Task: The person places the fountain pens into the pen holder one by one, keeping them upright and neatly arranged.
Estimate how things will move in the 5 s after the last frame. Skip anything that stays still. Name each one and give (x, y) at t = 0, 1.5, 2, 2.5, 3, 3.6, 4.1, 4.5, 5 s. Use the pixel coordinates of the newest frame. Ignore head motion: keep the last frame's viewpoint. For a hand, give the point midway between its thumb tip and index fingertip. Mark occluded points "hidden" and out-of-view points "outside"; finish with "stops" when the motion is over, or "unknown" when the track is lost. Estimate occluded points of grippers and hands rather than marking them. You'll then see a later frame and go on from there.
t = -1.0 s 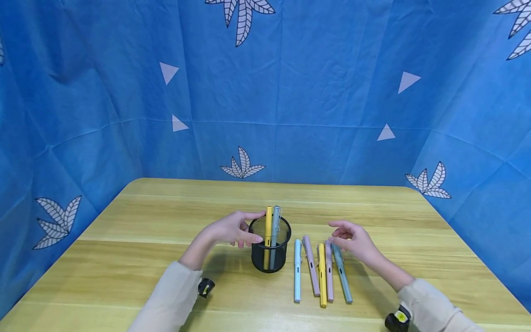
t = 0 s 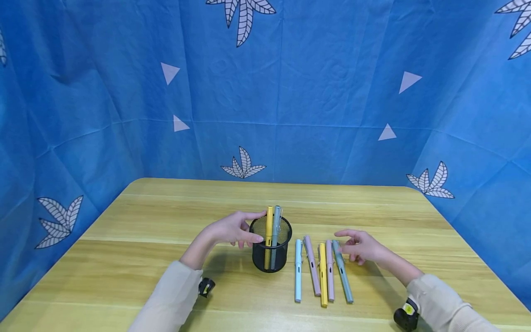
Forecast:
gray-green fountain pen: (343, 271) (344, 274) (352, 275) (349, 270) (350, 259) (344, 247) (329, 229) (320, 219) (307, 213)
right hand: (337, 241) (333, 250) (336, 251) (336, 244) (335, 233) (334, 225) (328, 208) (324, 200) (315, 194)

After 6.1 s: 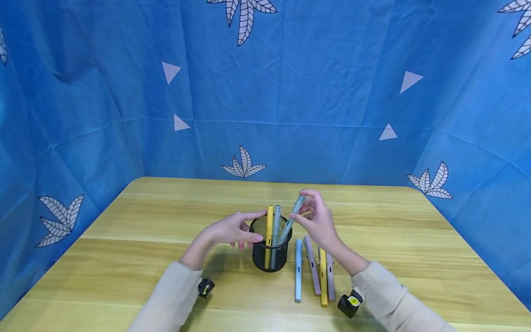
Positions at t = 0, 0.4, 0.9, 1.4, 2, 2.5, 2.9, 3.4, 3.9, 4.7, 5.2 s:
gray-green fountain pen: (290, 224) (287, 226) (285, 231) (283, 236) stops
right hand: (296, 203) (292, 205) (288, 209) (285, 213) (289, 211) (295, 211) (302, 215) (311, 221) (320, 228) (328, 239) (328, 242)

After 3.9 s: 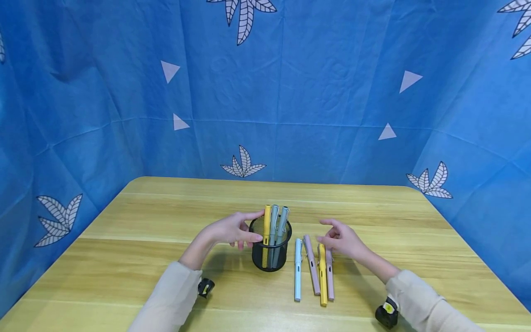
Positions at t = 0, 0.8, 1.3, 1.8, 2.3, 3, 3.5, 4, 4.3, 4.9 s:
pale pink fountain pen: (329, 270) (329, 270) (329, 270) (329, 270) (331, 270) (340, 273) (342, 267) (342, 259) (341, 255) (334, 243)
right hand: (320, 228) (328, 239) (328, 242) (327, 244) (328, 246) (329, 248) (330, 242) (331, 232) (331, 227) (328, 219)

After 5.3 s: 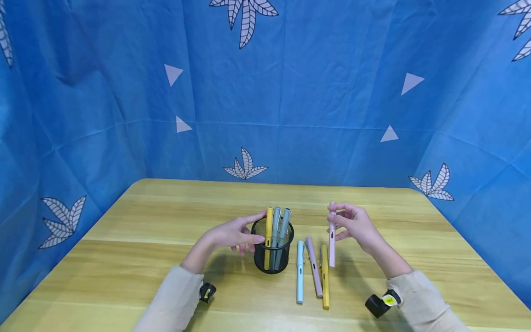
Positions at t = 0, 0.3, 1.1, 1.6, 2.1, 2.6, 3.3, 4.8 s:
pale pink fountain pen: (332, 235) (326, 228) (313, 206) (310, 208) (309, 209) (303, 212) (280, 242) (280, 242)
right hand: (329, 213) (330, 204) (324, 189) (322, 192) (320, 194) (314, 199) (300, 211) (300, 218)

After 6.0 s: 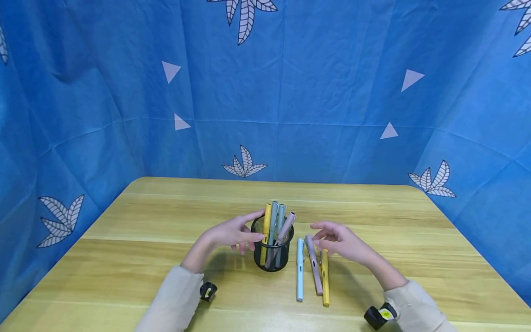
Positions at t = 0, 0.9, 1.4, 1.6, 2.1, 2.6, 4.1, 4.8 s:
right hand: (314, 234) (322, 239) (323, 245) (323, 246) (321, 246) (320, 250) (324, 253) (326, 251)

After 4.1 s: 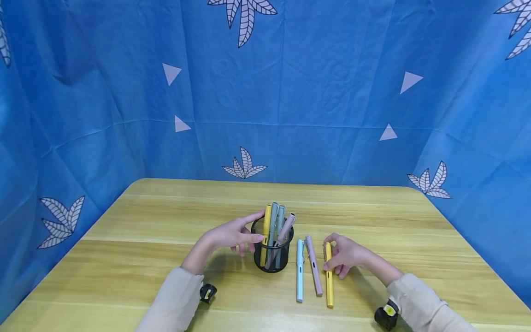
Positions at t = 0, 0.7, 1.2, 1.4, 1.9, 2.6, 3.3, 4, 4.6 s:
yellow fountain pen: (329, 275) (332, 274) (331, 271) (331, 269) (331, 260) (330, 244) (325, 234) (317, 221) (307, 209)
right hand: (324, 254) (326, 252) (325, 249) (325, 247) (325, 235) (325, 217) (324, 206) (321, 193) (318, 183)

